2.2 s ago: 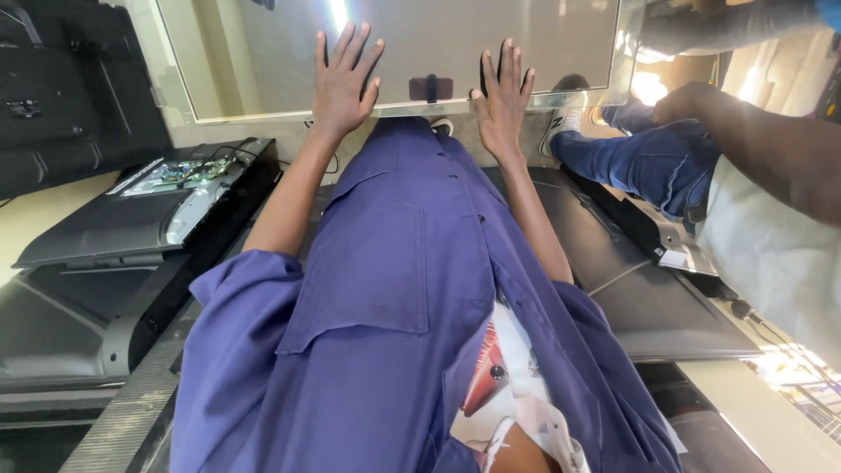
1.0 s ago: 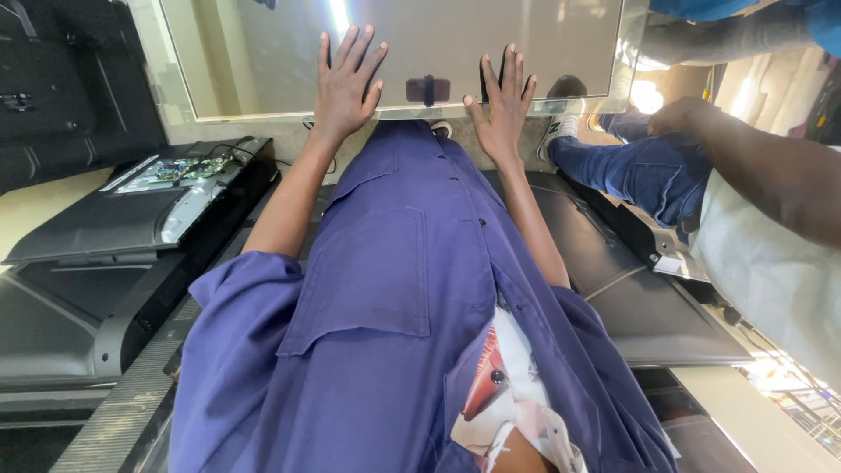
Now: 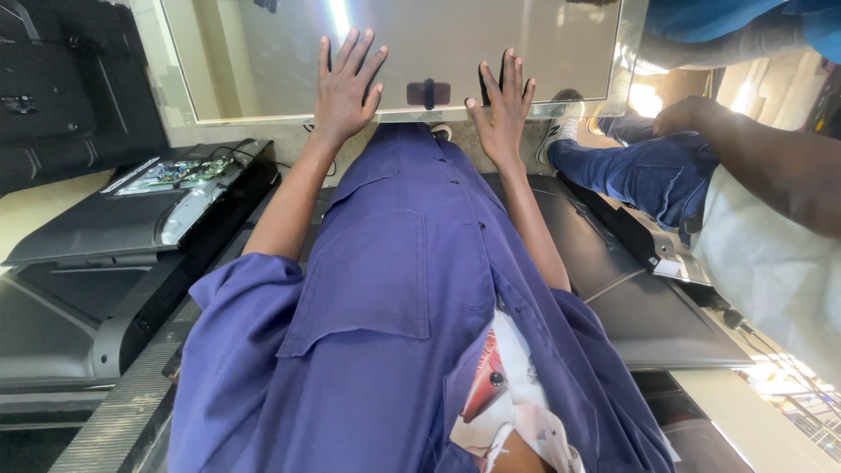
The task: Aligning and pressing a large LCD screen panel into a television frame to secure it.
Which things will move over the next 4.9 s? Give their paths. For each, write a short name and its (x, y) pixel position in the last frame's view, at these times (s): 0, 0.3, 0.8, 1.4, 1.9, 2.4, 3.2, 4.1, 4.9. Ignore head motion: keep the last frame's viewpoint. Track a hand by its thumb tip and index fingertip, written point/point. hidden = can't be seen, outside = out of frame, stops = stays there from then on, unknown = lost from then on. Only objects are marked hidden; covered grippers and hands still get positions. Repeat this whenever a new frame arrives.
right hand: (468, 98)/(480, 61) (476, 99)/(479, 62) (482, 97)/(481, 62) (476, 96)/(480, 65) (480, 99)/(481, 64) (482, 102)/(483, 64) (474, 102)/(486, 62) (470, 142)/(483, 98) (475, 104)/(532, 53)

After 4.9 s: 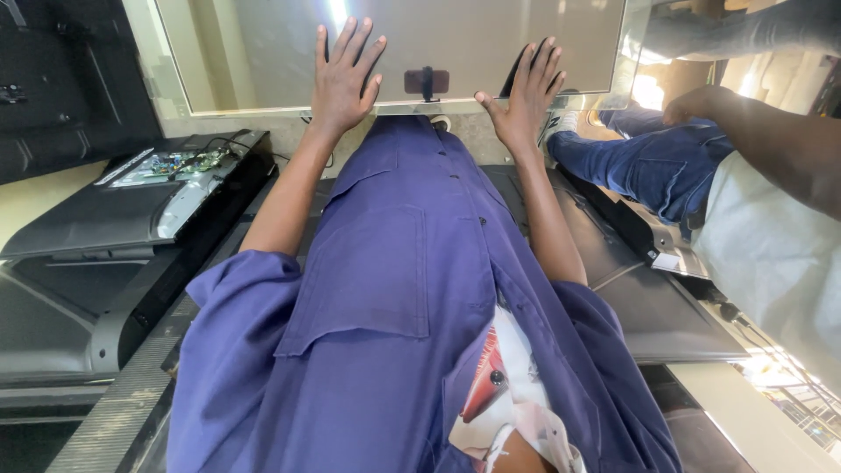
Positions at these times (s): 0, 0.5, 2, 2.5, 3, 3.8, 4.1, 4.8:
right hand: (475, 95)/(533, 42) (474, 93)/(534, 41) (492, 88)/(535, 40) (493, 90)/(534, 41) (497, 92)/(533, 41) (486, 92)/(532, 40) (488, 85)/(532, 40) (485, 92)/(529, 41)

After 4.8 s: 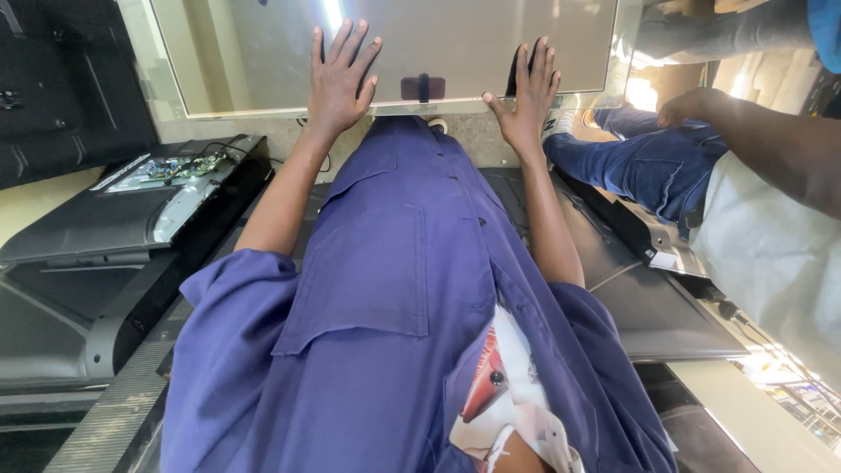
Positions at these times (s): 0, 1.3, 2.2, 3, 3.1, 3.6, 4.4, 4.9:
right hand: (481, 93)/(525, 43) (509, 86)/(520, 46) (467, 161)/(460, 150) (512, 444)/(538, 425) (547, 428)/(535, 413) (469, 91)/(526, 43) (507, 84)/(528, 48) (498, 90)/(513, 51)

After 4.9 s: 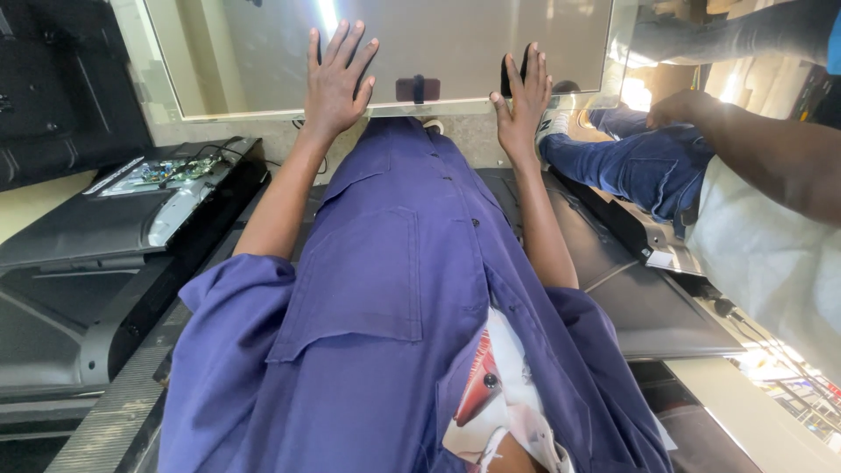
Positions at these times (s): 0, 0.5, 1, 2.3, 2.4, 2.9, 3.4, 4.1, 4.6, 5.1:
right hand: (493, 91)/(507, 52) (499, 93)/(505, 52) (495, 91)/(501, 53) (486, 89)/(527, 43) (484, 91)/(540, 43) stops

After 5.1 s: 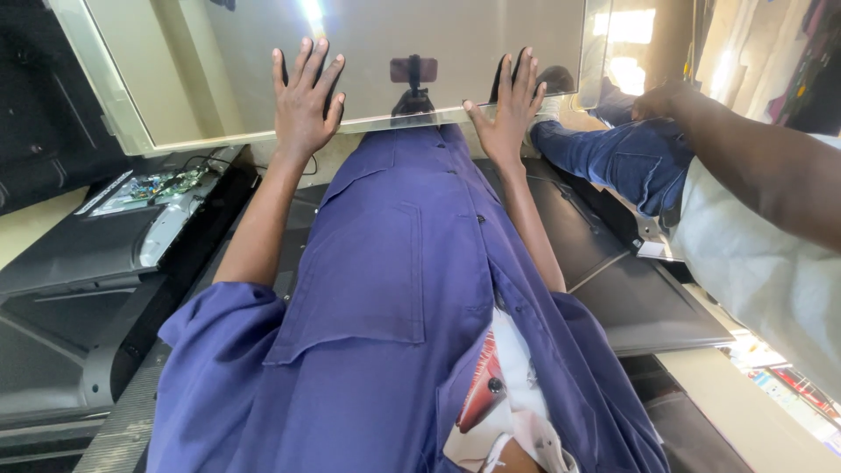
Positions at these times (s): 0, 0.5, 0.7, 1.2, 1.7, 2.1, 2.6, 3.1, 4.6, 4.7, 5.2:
right hand: (464, 100)/(509, 54) (462, 99)/(509, 51) (473, 101)/(510, 52) (474, 102)/(510, 54) (473, 104)/(510, 54) (468, 102)/(512, 55) (473, 103)/(509, 55) (477, 104)/(510, 53) (489, 101)/(511, 56) (486, 97)/(511, 55) (495, 98)/(512, 57)

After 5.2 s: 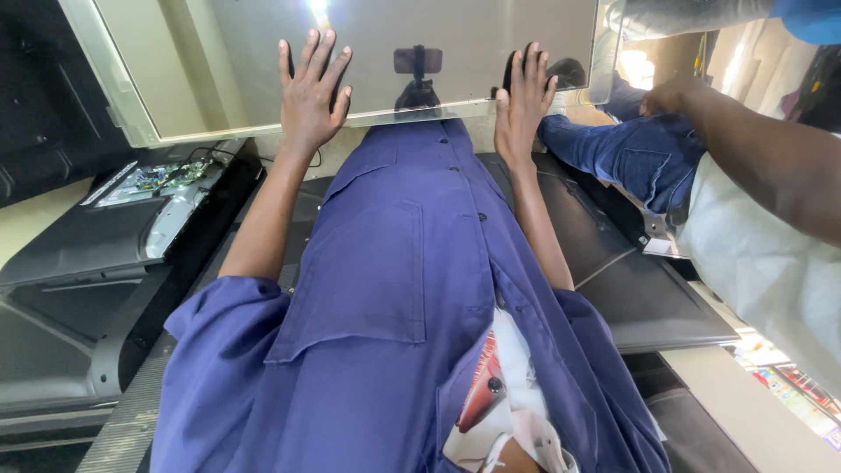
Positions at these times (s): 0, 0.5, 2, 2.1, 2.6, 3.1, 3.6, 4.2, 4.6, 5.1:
right hand: (501, 91)/(520, 49) (500, 122)/(509, 83) (455, 146)/(456, 111) (460, 148)/(456, 116) (468, 143)/(459, 119) (494, 98)/(500, 72) (469, 134)/(471, 97) (481, 97)/(549, 40) (478, 94)/(551, 37) (482, 90)/(550, 38)

